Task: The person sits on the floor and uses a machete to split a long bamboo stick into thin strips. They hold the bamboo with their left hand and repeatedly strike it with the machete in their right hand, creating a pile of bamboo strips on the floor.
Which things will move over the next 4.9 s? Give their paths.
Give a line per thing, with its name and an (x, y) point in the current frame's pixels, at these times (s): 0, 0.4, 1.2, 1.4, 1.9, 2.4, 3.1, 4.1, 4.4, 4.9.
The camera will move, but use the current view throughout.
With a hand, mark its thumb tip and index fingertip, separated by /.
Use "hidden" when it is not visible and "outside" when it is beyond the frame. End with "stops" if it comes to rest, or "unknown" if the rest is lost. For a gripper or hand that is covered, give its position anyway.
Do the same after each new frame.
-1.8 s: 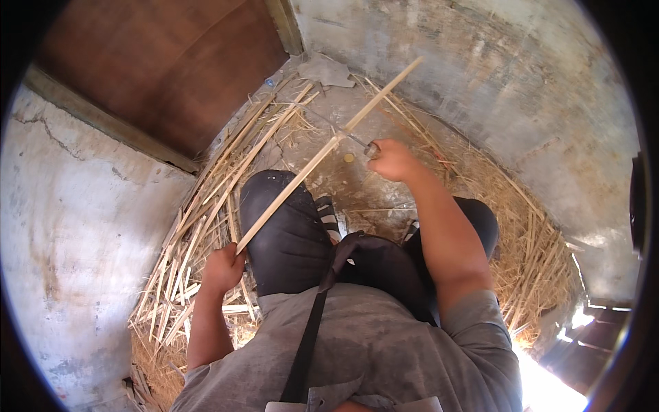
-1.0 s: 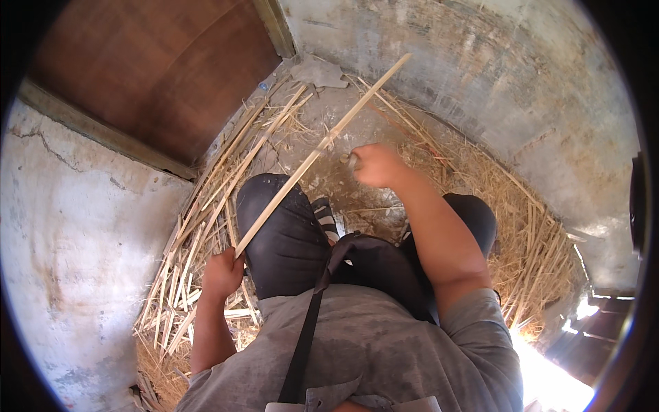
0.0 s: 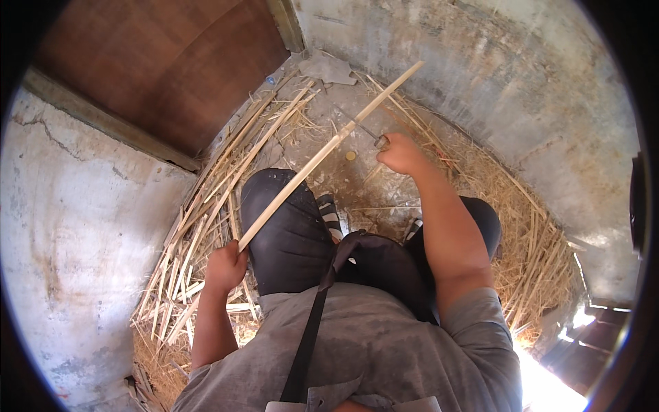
long pale bamboo strip: (331, 145) (326, 144) (327, 142) (329, 144) (328, 142) (324, 140) (323, 138) (323, 138) (324, 138) (321, 132)
machete with wooden handle: (362, 128) (304, 168) (345, 138) (358, 136) (360, 124) (333, 148) (358, 130) (297, 175) (375, 121) (306, 166)
right hand: (380, 156)/(378, 145) (358, 175)/(353, 165) (370, 162)/(366, 151) (377, 158)/(376, 147) (377, 155)/(375, 144) (366, 165)/(364, 155) (374, 155)/(373, 145) (351, 178)/(346, 170) (385, 148)/(386, 139) (356, 173)/(352, 165)

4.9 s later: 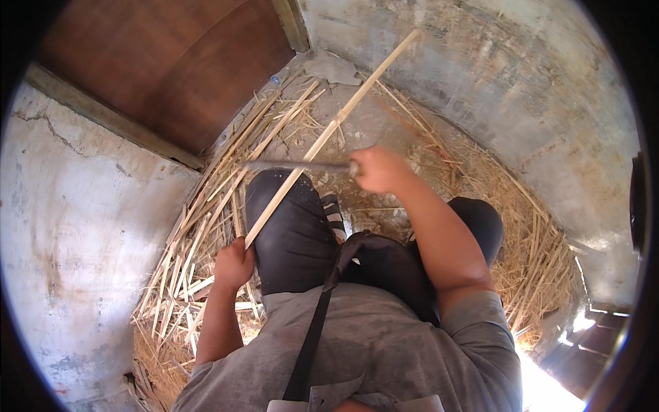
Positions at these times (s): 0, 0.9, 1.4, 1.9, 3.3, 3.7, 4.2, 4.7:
long pale bamboo strip: (327, 132) (331, 135) (324, 128) (326, 133) (323, 130) (322, 137) (328, 162) (328, 160)
machete with wooden handle: (312, 166) (385, 119) (325, 150) (301, 176) (305, 171) (346, 148) (372, 138) (398, 117)
left hand: (249, 247)/(243, 252) (249, 246)/(242, 249) (249, 246)/(243, 251) (247, 246)/(241, 251) (248, 245)/(242, 252) (247, 250)/(239, 259) (232, 261)/(225, 268) (232, 261)/(226, 268)
right hand: (363, 173)/(358, 165) (389, 146)/(394, 137) (367, 165)/(367, 155) (355, 178)/(350, 169) (357, 180)/(352, 170) (369, 167)/(371, 158) (385, 162)/(384, 153) (397, 145)/(403, 139)

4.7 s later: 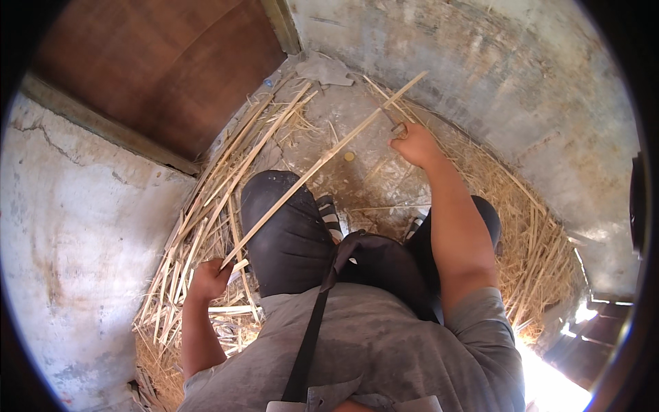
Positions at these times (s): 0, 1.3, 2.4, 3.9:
long pale bamboo strip: (321, 162) (318, 155) (321, 157) (311, 147)
machete with wooden handle: (389, 116) (384, 118) (341, 149) (332, 135)
right hand: (389, 144)/(395, 138) (382, 150)/(390, 137) (359, 176)/(363, 163) (363, 168)/(370, 159)

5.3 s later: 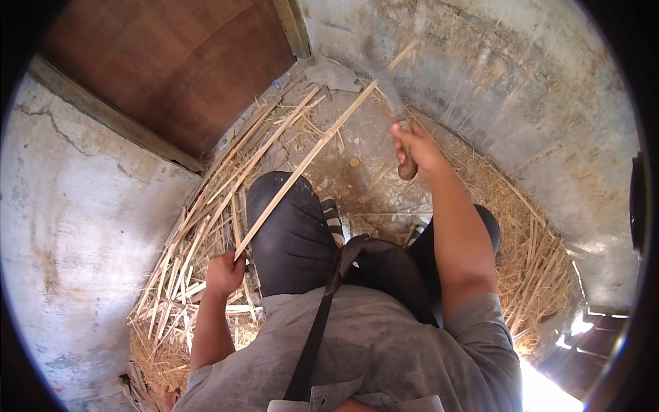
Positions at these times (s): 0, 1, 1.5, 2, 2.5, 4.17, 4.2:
long pale bamboo strip: (322, 142) (313, 139) (326, 145) (328, 140) (328, 136) (333, 156) (335, 154)
machete with wooden handle: (393, 104) (340, 134) (359, 135) (410, 100) (410, 95) (355, 141) (355, 139)
right hand: (390, 131)/(394, 135) (365, 176)/(365, 168) (376, 167)/(381, 162) (392, 142)/(398, 140) (396, 135)/(400, 134) (377, 177)/(378, 168) (377, 175)/(378, 167)

